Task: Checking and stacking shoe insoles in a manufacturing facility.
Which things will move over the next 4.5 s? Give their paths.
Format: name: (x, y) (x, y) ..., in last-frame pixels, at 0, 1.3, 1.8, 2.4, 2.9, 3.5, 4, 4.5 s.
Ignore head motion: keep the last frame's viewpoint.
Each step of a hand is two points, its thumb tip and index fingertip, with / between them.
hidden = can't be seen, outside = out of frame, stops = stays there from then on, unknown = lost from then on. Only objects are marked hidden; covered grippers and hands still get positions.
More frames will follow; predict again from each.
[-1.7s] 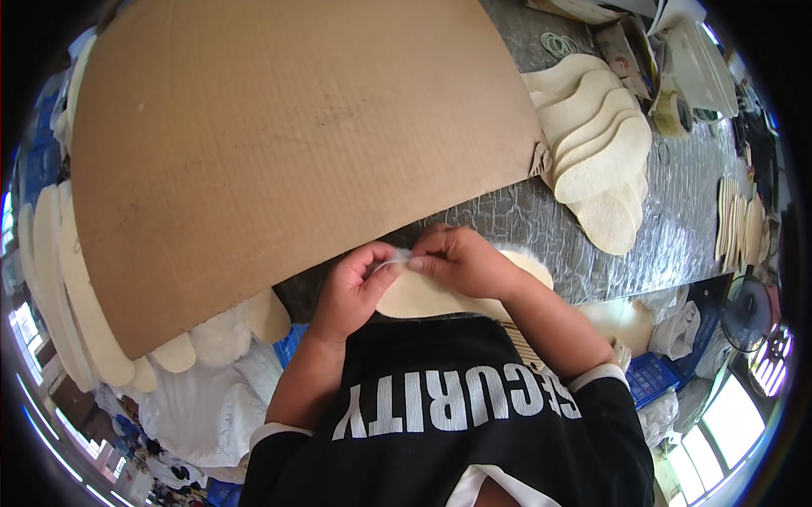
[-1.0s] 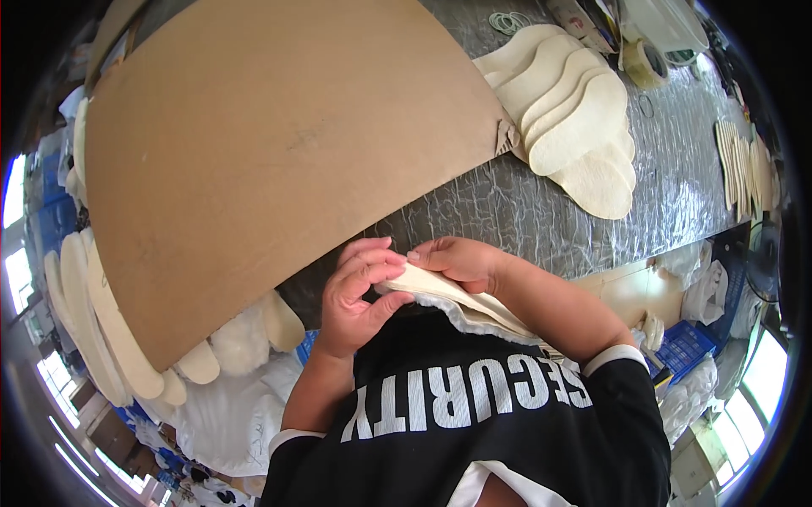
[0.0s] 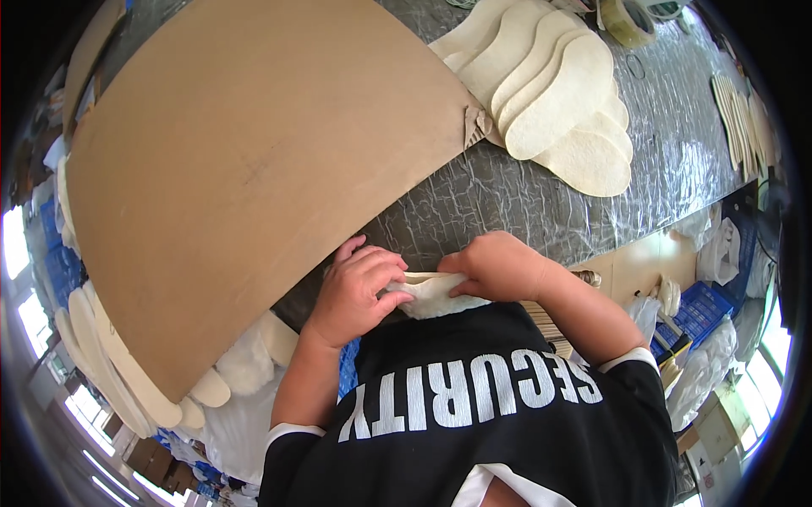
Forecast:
white fluffy fleece insole: (429, 299) (428, 301) (426, 285) (454, 298) (452, 308) (507, 327) (439, 287) (449, 271)
cream felt insole: (421, 276) (428, 282) (423, 268) (439, 269) (480, 252) (525, 233) (465, 244) (401, 257)
left hand: (405, 300)/(394, 283) (409, 290)/(402, 285) (374, 271)/(368, 252) (414, 270)/(413, 266) (425, 309)/(430, 311) (464, 379)/(473, 363) (427, 322)/(387, 271) (372, 291)/(367, 273)
right hand: (454, 297)/(448, 278) (444, 291)/(454, 282) (454, 287)/(459, 278) (429, 272)/(431, 274) (434, 280)/(439, 281) (523, 179)/(518, 176) (360, 254)/(354, 243) (499, 262)/(507, 218)

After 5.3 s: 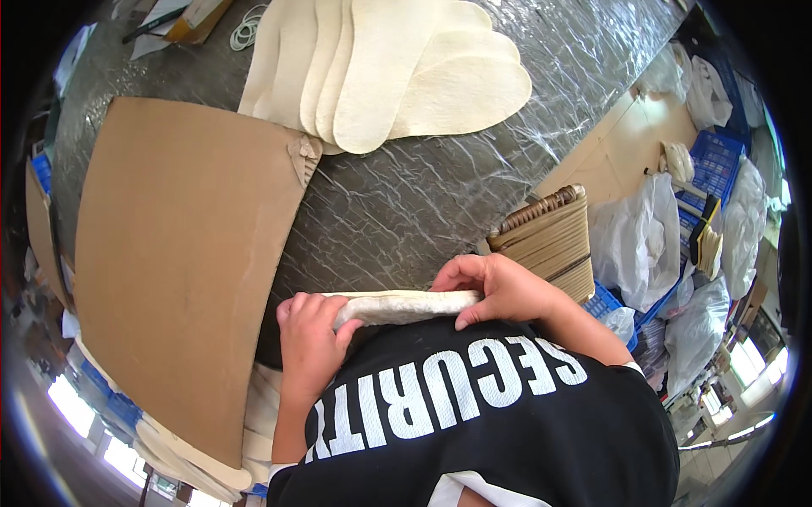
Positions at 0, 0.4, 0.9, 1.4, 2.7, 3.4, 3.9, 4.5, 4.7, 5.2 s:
white fluffy fleece insole: (396, 309) (394, 302) (397, 308) (406, 313) (413, 314) (415, 327) (412, 337) (414, 348) (417, 349) (416, 330)
cream felt insole: (396, 294) (395, 283) (399, 275) (407, 284) (399, 265) (411, 290) (411, 308) (413, 323) (417, 324) (406, 296)
left hand: (353, 326)/(341, 308) (340, 325)/(336, 323) (358, 324)/(350, 325) (367, 318)/(362, 313) (403, 322)/(412, 316) (411, 303)/(407, 319) (412, 321)/(401, 321) (411, 341)/(404, 326) (405, 331)/(396, 327) (387, 304)/(379, 296)
right hand: (457, 326)/(439, 293) (459, 322)/(436, 288) (443, 313)/(436, 283) (440, 338)/(411, 278) (389, 245)/(392, 262) (412, 317)/(386, 290) (410, 337)/(395, 311) (423, 335)/(401, 319) (420, 363)/(404, 318) (424, 311)/(416, 292)

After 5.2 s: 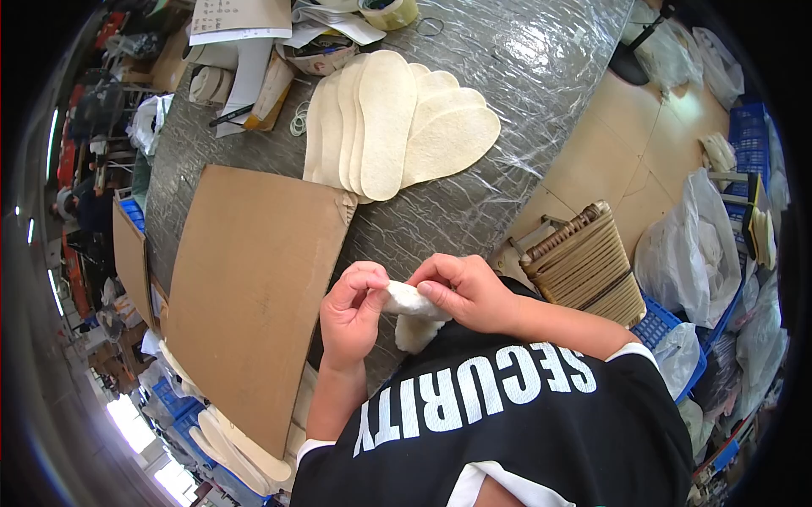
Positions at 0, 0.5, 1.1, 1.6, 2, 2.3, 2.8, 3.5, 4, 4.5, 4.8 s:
white fluffy fleece insole: (414, 314) (414, 311) (417, 309) (421, 309) (422, 309) (423, 315) (422, 321) (445, 280) (458, 275) (437, 284) (433, 282)
cream felt insole: (405, 288) (406, 269) (407, 258) (410, 267) (410, 273) (416, 290) (412, 300) (447, 269) (466, 265) (436, 276) (432, 274)
left hand: (391, 293)/(385, 287) (396, 283)/(397, 274) (399, 274)/(397, 264) (403, 281)/(408, 260) (405, 279)/(403, 271) (409, 293)/(400, 287) (409, 303)/(413, 290) (432, 292)/(432, 272) (460, 283)/(456, 268) (435, 299)/(421, 273) (429, 291)/(423, 275)
right hand: (417, 298)/(415, 287) (419, 280)/(419, 269) (418, 272)/(421, 261) (427, 271)/(429, 264) (422, 285)/(429, 264) (424, 307)/(429, 290) (432, 309)/(429, 296) (467, 288)/(465, 262) (472, 277)/(470, 264) (491, 268)/(489, 260) (479, 274)/(472, 247)

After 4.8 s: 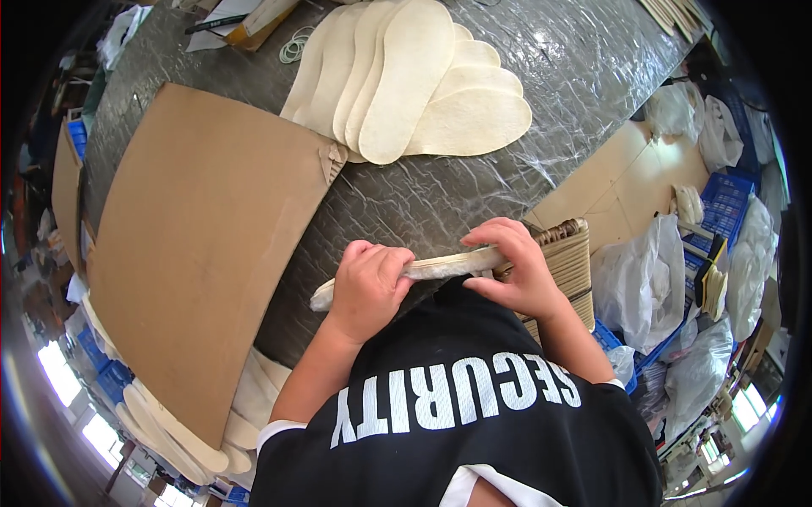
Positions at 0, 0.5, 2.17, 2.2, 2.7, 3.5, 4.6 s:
white fluffy fleece insole: (419, 271) (412, 285) (410, 312) (410, 312) (417, 314) (403, 312) (413, 301)
cream felt insole: (419, 262) (424, 276) (417, 301) (417, 301) (422, 303) (402, 299) (403, 277)
left hand: (408, 280)/(409, 262) (417, 290)/(419, 282) (406, 309)/(406, 300) (408, 309)/(407, 301) (419, 308)/(413, 300) (379, 311)/(376, 290) (385, 309)/(380, 303)
right hand: (472, 273)/(473, 243) (455, 306)/(455, 294) (434, 325)/(431, 309) (434, 325)/(430, 309) (433, 327)/(430, 307) (439, 320)/(431, 310) (424, 293)/(430, 287)

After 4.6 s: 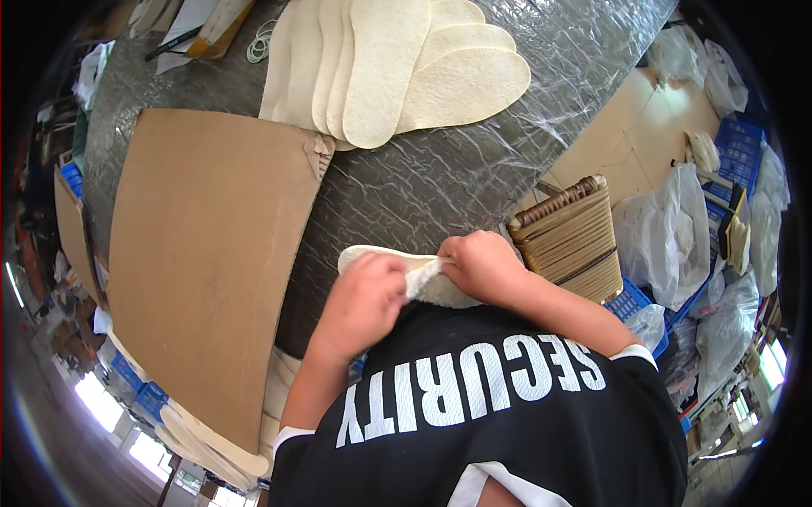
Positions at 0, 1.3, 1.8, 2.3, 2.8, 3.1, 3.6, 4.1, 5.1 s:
white fluffy fleece insole: (429, 284) (418, 289) (417, 295) (418, 298) stops
cream felt insole: (416, 260) (412, 264) (411, 268) (412, 276) (407, 275) (405, 280) stops
left hand: (400, 296)/(395, 291) (397, 278)/(392, 273) (400, 282)/(394, 277) (400, 291)/(398, 284) (393, 295)/(387, 285) (387, 290)/(382, 285) (395, 295)/(393, 291) (396, 297)/(392, 294) (378, 290)/(371, 289)
right hand: (440, 274)/(446, 266) (441, 290)/(437, 272) (431, 290)/(431, 277) (432, 299)/(439, 287) (424, 296)/(439, 287) (421, 301)/(440, 291) (416, 303)/(428, 289) (417, 301)/(426, 291) (429, 299)/(441, 293)

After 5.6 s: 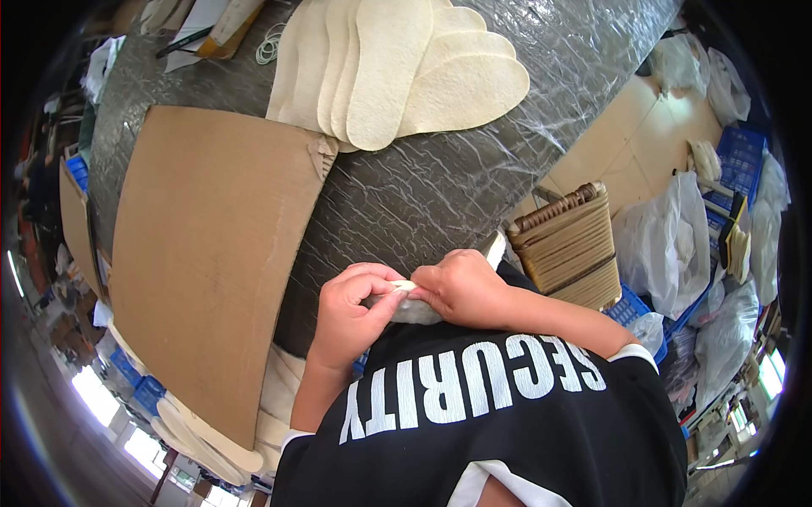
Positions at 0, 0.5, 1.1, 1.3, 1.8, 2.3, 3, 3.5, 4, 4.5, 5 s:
white fluffy fleece insole: (416, 309) (409, 310) (415, 307) (428, 278) (445, 258) (466, 272) (479, 272) (463, 258) (435, 261) (440, 262) (438, 273)
cream felt insole: (405, 284) (401, 287) (412, 281) (421, 271) (442, 247) (452, 260) (455, 249) (452, 246) (427, 247) (428, 249) (438, 250)
left hand: (395, 296)/(394, 293) (389, 296)/(387, 295) (397, 292)/(390, 290) (394, 296)/(364, 254) (402, 294)/(385, 282) (430, 320)/(409, 301) (449, 307)/(429, 287) (435, 281)/(436, 260) (412, 283)/(412, 259) (412, 288)/(426, 281) (419, 284)/(415, 267)
right hand: (413, 301)/(427, 293) (411, 305)/(429, 295) (424, 297)/(427, 290) (441, 260)/(429, 257) (489, 187)/(475, 184) (497, 174)/(493, 194) (508, 168)/(499, 196) (477, 194)/(453, 203) (462, 243)/(452, 235) (461, 259)/(455, 255) (463, 262)/(457, 259)

